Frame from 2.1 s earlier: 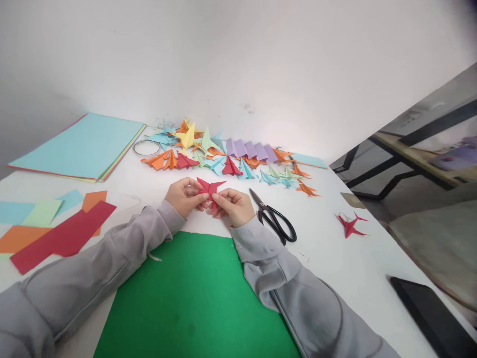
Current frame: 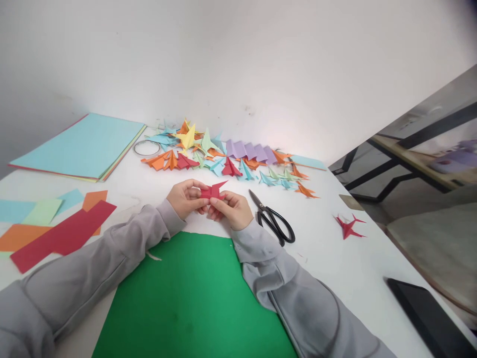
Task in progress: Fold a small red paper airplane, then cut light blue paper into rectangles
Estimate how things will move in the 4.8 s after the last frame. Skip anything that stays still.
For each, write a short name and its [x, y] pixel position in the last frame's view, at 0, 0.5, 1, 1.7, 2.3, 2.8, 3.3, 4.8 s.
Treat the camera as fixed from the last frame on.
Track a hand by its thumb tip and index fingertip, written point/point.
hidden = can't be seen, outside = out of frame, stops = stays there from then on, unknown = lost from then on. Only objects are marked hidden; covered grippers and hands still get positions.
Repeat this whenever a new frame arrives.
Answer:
left hand: [216, 204]/[207, 190] [218, 206]/[209, 192] [217, 204]/[208, 192] [220, 211]/[210, 196] [220, 206]/[211, 194] [213, 192]/[205, 191] [211, 196]/[210, 194] [212, 197]/[207, 191]
right hand: [210, 197]/[213, 205] [212, 201]/[215, 206] [214, 196]/[212, 209] [207, 199]/[211, 220] [223, 185]/[215, 218] [216, 195]/[221, 193] [212, 198]/[214, 196] [211, 198]/[211, 198]

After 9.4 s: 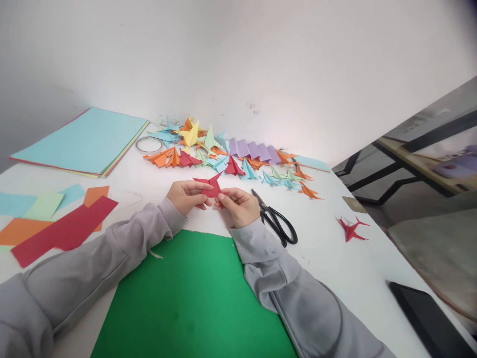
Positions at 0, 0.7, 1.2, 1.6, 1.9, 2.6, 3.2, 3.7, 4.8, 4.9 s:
left hand: [210, 198]/[214, 189] [214, 193]/[212, 188] [215, 196]/[214, 191] [216, 196]/[214, 192] [217, 198]/[213, 193] [217, 198]/[212, 193] [216, 201]/[210, 192] [217, 203]/[205, 192] [221, 204]/[209, 193] [221, 204]/[209, 193]

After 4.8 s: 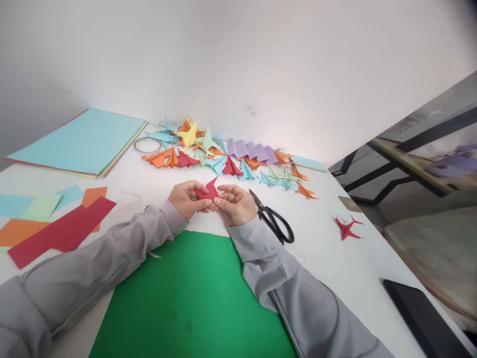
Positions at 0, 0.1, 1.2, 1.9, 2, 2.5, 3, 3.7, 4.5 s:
right hand: [213, 199]/[219, 189] [213, 200]/[219, 189] [213, 196]/[220, 209] [219, 188]/[219, 207] [222, 186]/[219, 206] [217, 192]/[221, 205] [211, 198]/[215, 205] stops

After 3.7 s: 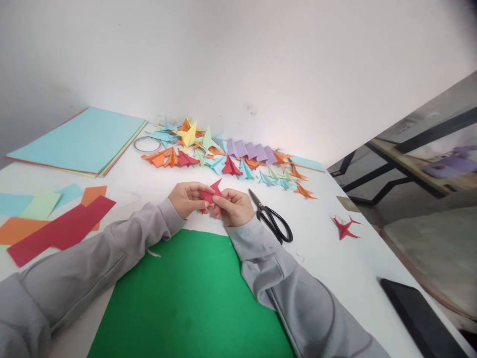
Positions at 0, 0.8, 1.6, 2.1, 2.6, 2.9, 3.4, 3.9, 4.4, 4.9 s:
left hand: [214, 207]/[214, 193] [219, 206]/[213, 193] [215, 198]/[206, 189] [215, 212]/[220, 195] [214, 195]/[210, 187] [217, 202]/[215, 193] [216, 201]/[213, 193] [213, 195]/[206, 192] [215, 200]/[203, 194] [218, 205]/[204, 192]
right hand: [212, 195]/[217, 203] [211, 195]/[217, 204] [217, 191]/[218, 195] [218, 193]/[222, 198] [219, 198]/[220, 177] [214, 198]/[214, 190] [213, 199]/[212, 191] [215, 192]/[214, 194] [209, 196]/[213, 192] [211, 196]/[215, 196]

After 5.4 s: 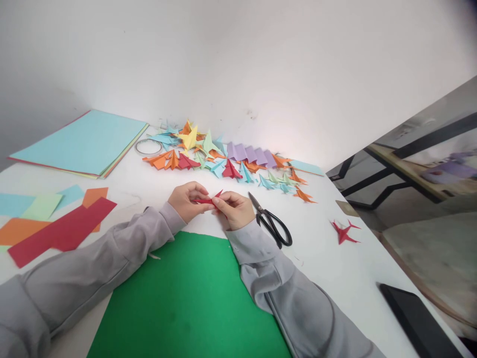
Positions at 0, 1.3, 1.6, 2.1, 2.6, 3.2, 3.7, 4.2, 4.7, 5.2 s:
small red paper airplane: [212, 200] [213, 199] [213, 198] [218, 199] [214, 200] [206, 192] stops
left hand: [216, 209]/[206, 196] [215, 207]/[204, 195] [216, 207]/[205, 195] [209, 189]/[210, 185] [218, 211]/[212, 190] [211, 197]/[202, 190] [211, 197]/[204, 191] [209, 192]/[202, 187] [210, 190]/[201, 186] [214, 198]/[203, 191]
right hand: [211, 197]/[215, 203] [211, 200]/[216, 203] [212, 199]/[217, 203] [216, 195]/[221, 199] [212, 199]/[216, 205] [217, 197]/[220, 195] [209, 201]/[213, 201] [207, 202]/[211, 205] [216, 195]/[213, 203] [209, 203]/[209, 206]

